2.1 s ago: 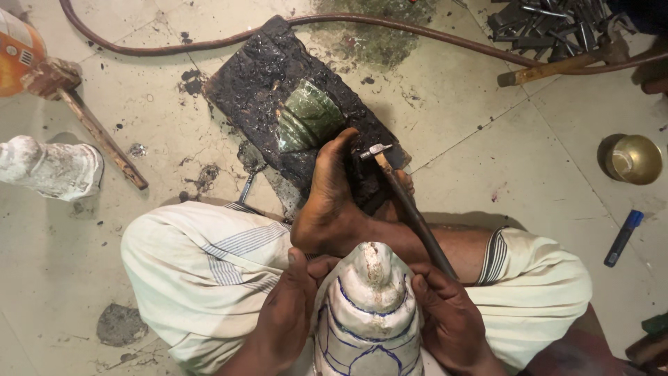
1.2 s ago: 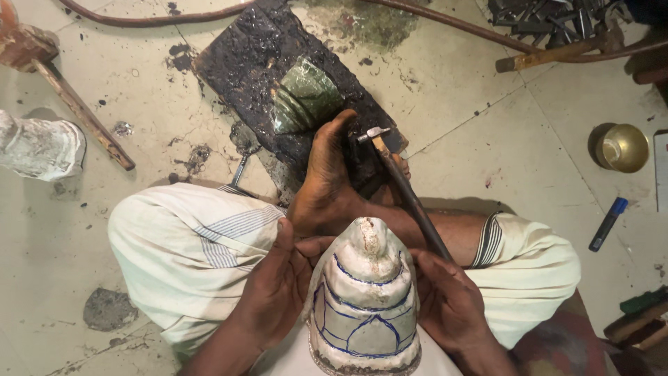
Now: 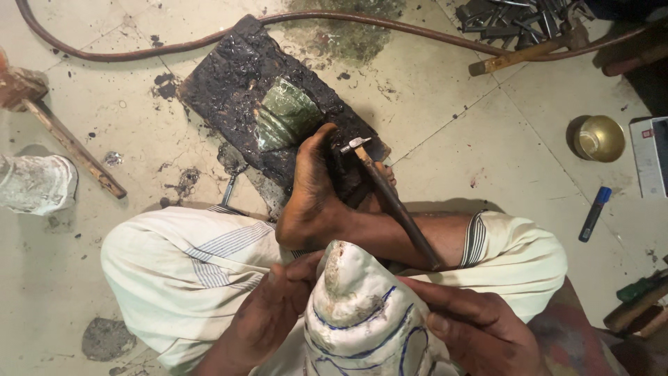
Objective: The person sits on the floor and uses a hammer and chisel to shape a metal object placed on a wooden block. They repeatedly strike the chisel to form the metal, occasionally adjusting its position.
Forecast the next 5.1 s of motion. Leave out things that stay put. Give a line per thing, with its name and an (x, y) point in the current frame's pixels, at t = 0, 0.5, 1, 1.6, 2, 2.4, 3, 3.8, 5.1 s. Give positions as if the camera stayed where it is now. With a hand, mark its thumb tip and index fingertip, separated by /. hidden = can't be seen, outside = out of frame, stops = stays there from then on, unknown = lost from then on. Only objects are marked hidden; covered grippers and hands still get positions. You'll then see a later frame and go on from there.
silver metal piece with blue markings: (365, 319) (364, 317) (343, 308) (340, 304) (337, 300) (339, 303) (336, 294) (367, 246) (270, 131)
left hand: (274, 263)/(341, 260) (281, 266)/(346, 259) (263, 246)/(324, 254) (259, 249)/(318, 250) (272, 256)/(317, 246) (266, 269)/(315, 254) (296, 300)/(314, 261) (339, 307)/(333, 249) (268, 170)/(246, 135)
right hand: (437, 319)/(400, 289) (431, 323)/(394, 290) (404, 285)/(382, 261) (398, 284)/(379, 254) (392, 285)/(373, 251) (392, 295)/(378, 251) (380, 329)/(372, 241) (368, 275)/(383, 201) (299, 143)/(278, 97)

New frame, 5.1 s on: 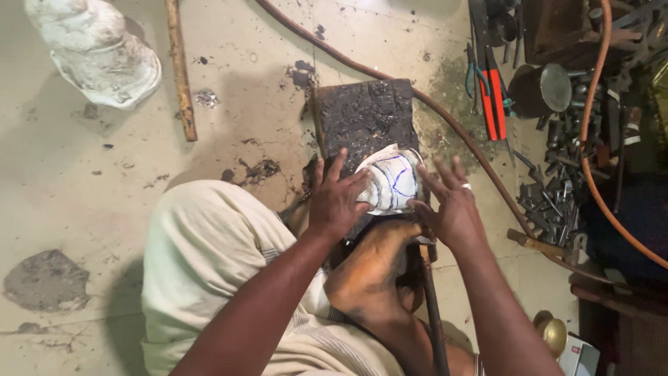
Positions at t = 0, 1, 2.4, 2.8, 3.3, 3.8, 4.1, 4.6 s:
silver metal piece with blue markings: (389, 182) (394, 185) (405, 173) (410, 157) (407, 142) (401, 148) (400, 161) (391, 198)
small hammer with dark handle: (432, 305) (467, 284) (437, 229) (482, 199) (410, 251) (435, 271) (435, 271) (438, 254)
black pitch-covered wooden block: (367, 157) (367, 157) (385, 159) (381, 150) (379, 132) (371, 136) (368, 147) (380, 172)
left hand: (369, 210)/(372, 174) (360, 193)/(340, 161) (387, 181)/(444, 151) (405, 181)/(433, 123) (415, 163)/(426, 99) (409, 167)/(421, 107) (413, 178)/(417, 114) (406, 212)/(389, 153)
right hand: (412, 206)/(421, 165) (450, 298)/(451, 294) (415, 234)/(424, 229) (460, 214)/(465, 207) (419, 277)/(414, 261) (328, 237)/(319, 222) (373, 244)/(372, 241) (455, 250)/(460, 238)

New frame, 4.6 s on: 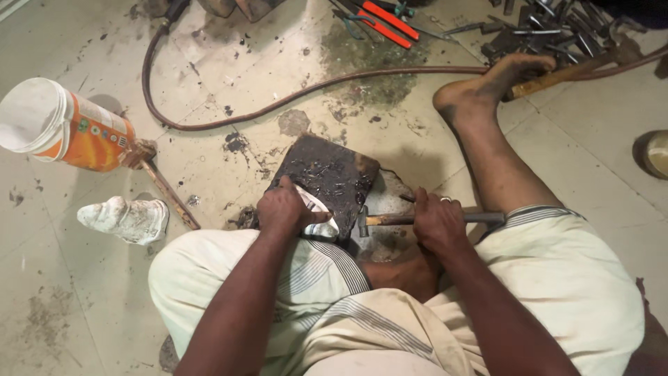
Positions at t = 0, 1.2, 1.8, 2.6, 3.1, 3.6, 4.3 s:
silver metal piece with blue markings: (315, 214) (313, 190) stops
small hammer with dark handle: (423, 219) (377, 225) (434, 306) (436, 255) (420, 269) (394, 260) (430, 283)
small steel chisel: hidden (388, 217) (368, 242) (345, 208) (350, 219) (346, 214) (341, 221)
left hand: (328, 219)/(283, 186) (333, 232)/(335, 219) (363, 259)/(394, 233) (345, 215)/(349, 210) (346, 222)/(349, 214) (344, 219)/(350, 210) (341, 217)/(351, 208)
right hand: (421, 210)/(420, 195) (401, 226)/(397, 217) (382, 289)/(392, 246) (433, 271)/(434, 261) (421, 291)/(425, 268) (406, 282)/(412, 250) (415, 279)/(427, 248)

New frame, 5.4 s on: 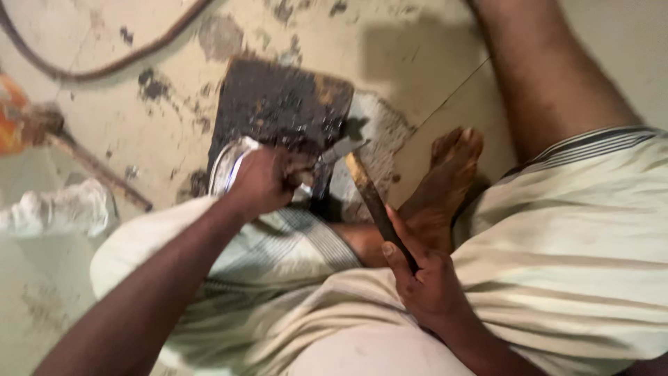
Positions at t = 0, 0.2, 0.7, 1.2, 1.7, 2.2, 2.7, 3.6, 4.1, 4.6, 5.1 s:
small hammer with dark handle: (379, 214) (468, 185) (446, 198) (377, 214) (455, 176) (441, 195) (405, 201) (531, 203) (383, 238) (374, 225) (456, 169)
small steel chisel: (308, 167) (314, 165) (307, 176) (307, 172) (308, 161) (307, 172) (295, 164) (314, 180) (298, 189) (304, 183) (309, 167)
left hand: (296, 183)/(311, 166) (296, 187)/(312, 170) (294, 182)/(308, 164) (297, 182)/(312, 160) (296, 185)/(309, 167) (304, 178)/(309, 161) (297, 172)/(302, 165) (305, 198)/(311, 184) (305, 191)/(311, 188) (301, 190)/(310, 187) (296, 189)/(308, 185)
right hand: (397, 255)/(400, 214) (396, 261)/(399, 224) (419, 238)/(419, 240) (382, 247)/(380, 208) (428, 226)/(424, 235) (422, 220)/(441, 180) (406, 244)/(415, 198) (488, 251)/(522, 201) (397, 268)/(398, 224) (396, 271)/(393, 226) (391, 251)/(387, 213)

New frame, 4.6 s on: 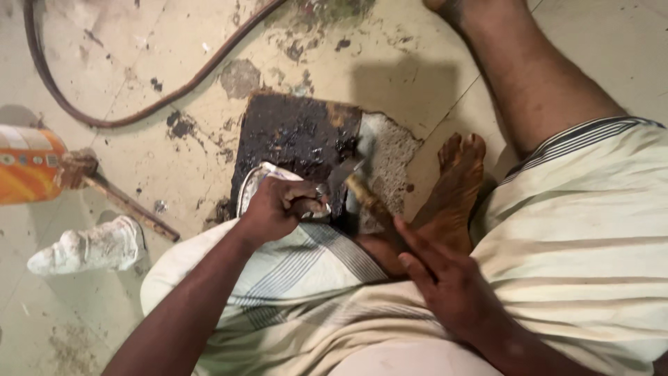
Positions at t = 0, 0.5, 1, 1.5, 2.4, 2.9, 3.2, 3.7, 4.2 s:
silver metal piece with blue markings: (261, 184) (261, 184) (261, 184) (261, 184) (261, 184) (261, 184) (261, 184) (187, 349) (252, 319)
small hammer with dark handle: (388, 228) (461, 171) (381, 210) (459, 175) (455, 171) (396, 209) (403, 219) (287, 170) (314, 162)
black pitch-covered wooden block: (297, 154) (297, 154) (297, 154) (297, 154) (297, 154) (297, 154) (297, 154) (205, 292) (250, 271)
small steel chisel: (318, 194) (322, 180) (323, 190) (327, 184) (325, 178) (315, 185) (242, 175) hidden hidden
left hand: (316, 201)/(324, 198) (310, 201)/(321, 197) (322, 194)/(322, 192) (317, 193)/(329, 181) (316, 190)/(325, 173) (311, 192)/(320, 173) (244, 183)/(245, 174) (255, 253)/(241, 245) (228, 231)/(222, 231)
right hand: (412, 270)/(407, 227) (406, 251)/(401, 215) (423, 235)/(424, 191) (455, 204)/(466, 161) (446, 198)/(463, 156) (397, 223)/(397, 180) (392, 242)/(400, 192) (310, 189)/(295, 165) (333, 189)/(327, 156)

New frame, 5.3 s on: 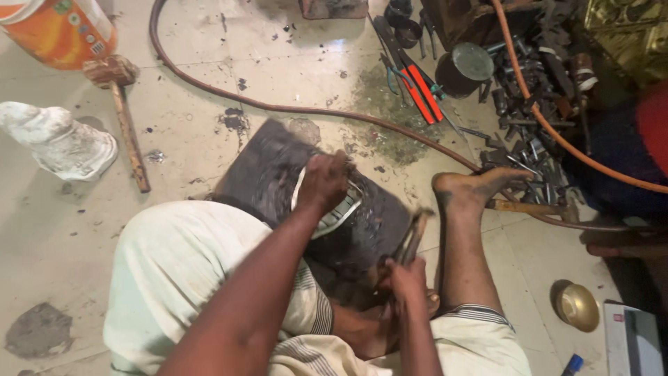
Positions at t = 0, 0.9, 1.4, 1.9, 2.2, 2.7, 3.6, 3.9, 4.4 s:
silver metal piece with blue markings: (334, 206) (340, 208) (348, 187) (339, 190) (334, 186) stops
small hammer with dark handle: (408, 254) (443, 335) (560, 356) (553, 362) (527, 332) (346, 238) (235, 140) (218, 128) (235, 167)
black pitch-covered wooden block: (318, 204) (331, 202) (345, 190) (344, 194) (347, 181) stops
small steel chisel: hidden hidden hidden hidden (282, 161) (284, 190) stops
left hand: (342, 171)/(342, 162) (317, 221)/(304, 204) (315, 197)/(317, 180) (308, 181)/(315, 163) (286, 179)/(278, 160) (295, 186)/(290, 187) (296, 190)/(299, 185) (296, 182)/(298, 185) (293, 187)/(298, 185)
right hand: (388, 259)/(401, 260) (420, 352)/(427, 332) (530, 355)/(497, 346) (524, 365)/(522, 345) (494, 347)/(500, 329) (346, 276)/(361, 232) (267, 217)/(247, 171) (260, 202)/(239, 157) (260, 206)/(250, 177)

